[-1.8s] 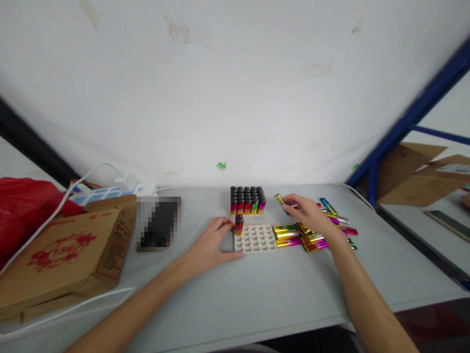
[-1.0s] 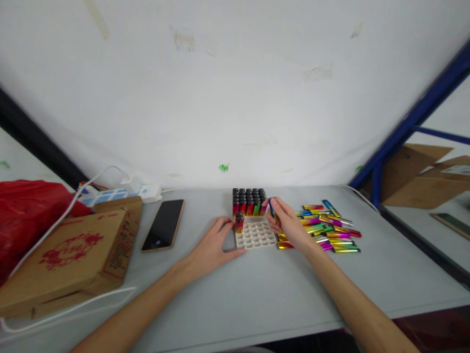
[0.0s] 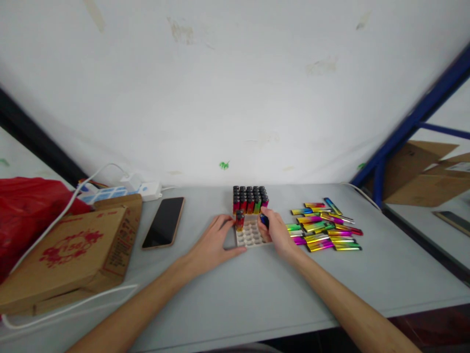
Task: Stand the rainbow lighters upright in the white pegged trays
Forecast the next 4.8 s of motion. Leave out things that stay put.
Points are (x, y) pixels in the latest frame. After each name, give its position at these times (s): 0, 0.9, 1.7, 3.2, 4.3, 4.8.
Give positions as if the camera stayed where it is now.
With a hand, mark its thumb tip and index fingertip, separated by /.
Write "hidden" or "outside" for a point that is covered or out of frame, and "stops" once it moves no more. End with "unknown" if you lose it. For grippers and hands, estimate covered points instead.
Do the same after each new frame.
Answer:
blue and gold lighter: (264, 222) (245, 227) (240, 226) stops
green and gold lighter: (295, 227) (295, 227) (288, 227) (265, 211) (267, 222) (260, 217)
right hand: (258, 204)/(265, 228) (241, 225)/(247, 231) (279, 223)/(279, 225) (255, 210)/(262, 223) (254, 217)/(263, 231) (253, 217)/(257, 225)

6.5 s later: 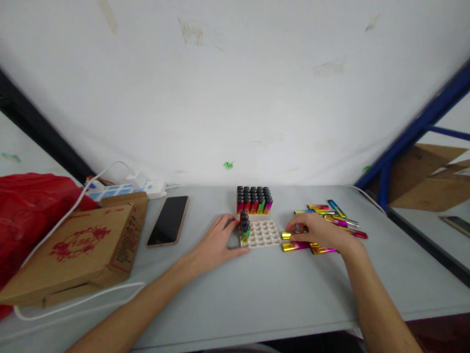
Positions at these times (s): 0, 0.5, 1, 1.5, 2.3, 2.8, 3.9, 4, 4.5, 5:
silver and gold lighter: (294, 235) (282, 207) (274, 217) (274, 221) (269, 220) (254, 237) (243, 240) stops
blue and gold lighter: (303, 212) (303, 212) (303, 212) (303, 212) (303, 212) (303, 212) (303, 212) (304, 212) (298, 196) (282, 203)
right hand: (290, 237)/(287, 235) (275, 209)/(279, 205) (267, 209)/(267, 214) (269, 202)/(276, 229) (268, 208)/(266, 228) (249, 232)/(251, 233) (302, 210)/(296, 208) (302, 213)/(296, 208) (296, 194)/(299, 193) (280, 202)/(283, 193)

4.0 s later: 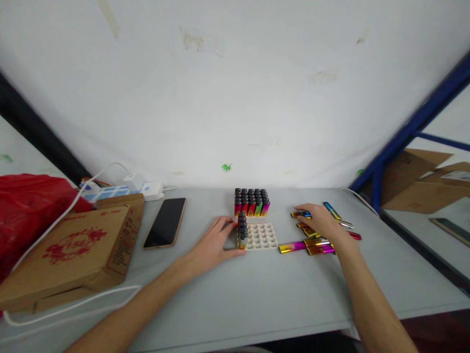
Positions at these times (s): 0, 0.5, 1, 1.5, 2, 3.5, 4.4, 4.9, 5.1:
blue and gold lighter: (301, 214) (295, 198) (279, 204) (281, 207) (278, 219) (253, 223) stops
magenta and gold lighter: (292, 247) (292, 247) (292, 247) (292, 247) (292, 247) (292, 247) (289, 237) (287, 209) (284, 205)
white pegged tray: (258, 236) (256, 240) (257, 241) stops
right hand: (299, 215)/(293, 211) (293, 197)/(296, 195) (277, 204)/(280, 196) (270, 204)/(273, 214) (263, 214)/(277, 228) (248, 226)/(254, 232) (287, 242)/(282, 237) (284, 205)/(290, 211) (286, 202)/(293, 210)

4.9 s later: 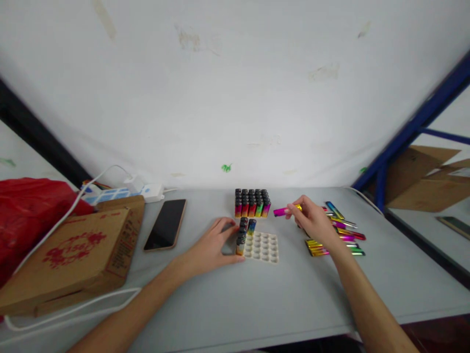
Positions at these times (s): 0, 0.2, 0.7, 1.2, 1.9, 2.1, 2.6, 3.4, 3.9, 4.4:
magenta and gold lighter: (287, 210) (284, 205) (274, 213) (275, 222) (275, 223) (274, 223) (271, 217) (253, 227) stops
right hand: (285, 205)/(291, 211) (287, 202)/(294, 210) (268, 209)/(270, 218) (260, 217)/(275, 233) (257, 219)/(269, 235) (257, 222)/(270, 236) (260, 218)/(265, 228) (251, 233)/(257, 235) (290, 223)/(290, 217) unknown

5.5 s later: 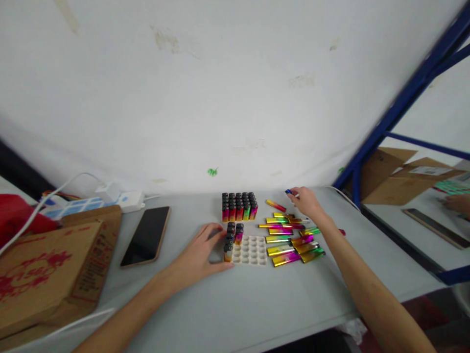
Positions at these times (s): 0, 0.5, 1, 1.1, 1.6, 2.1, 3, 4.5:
blue and gold lighter: (292, 193) (264, 211) (259, 229) (258, 229) (252, 226) (243, 234) (237, 236) (237, 236)
green and gold lighter: (278, 221) (278, 221) (278, 221) (278, 221) (278, 221) (278, 221) (277, 221) (263, 216)
right hand: (285, 194)/(286, 198) (252, 207)/(259, 219) (247, 224)/(259, 236) (246, 225)/(258, 237) (246, 226)/(248, 233) (240, 234)/(245, 240) (272, 220)/(270, 222) (253, 214)/(261, 227)

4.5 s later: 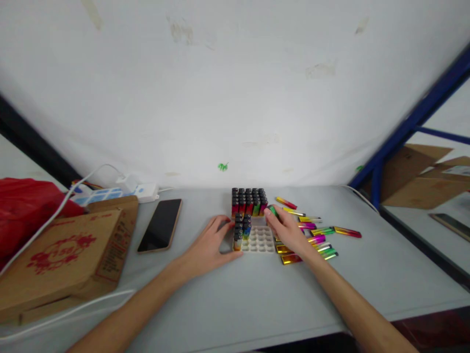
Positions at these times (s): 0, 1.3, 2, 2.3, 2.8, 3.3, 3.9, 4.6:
green and gold lighter: (272, 212) (261, 222) (253, 235) (248, 236) stops
red and gold lighter: (286, 203) (286, 203) (286, 203) (286, 203) (284, 202) (291, 195) (269, 210) (269, 224)
right hand: (263, 209)/(270, 222) (257, 222)/(263, 232) (249, 239)/(256, 244) (243, 241)/(251, 243) (284, 200)/(286, 201) (286, 191)/(289, 191) (264, 206)/(263, 219) (257, 221)/(267, 235)

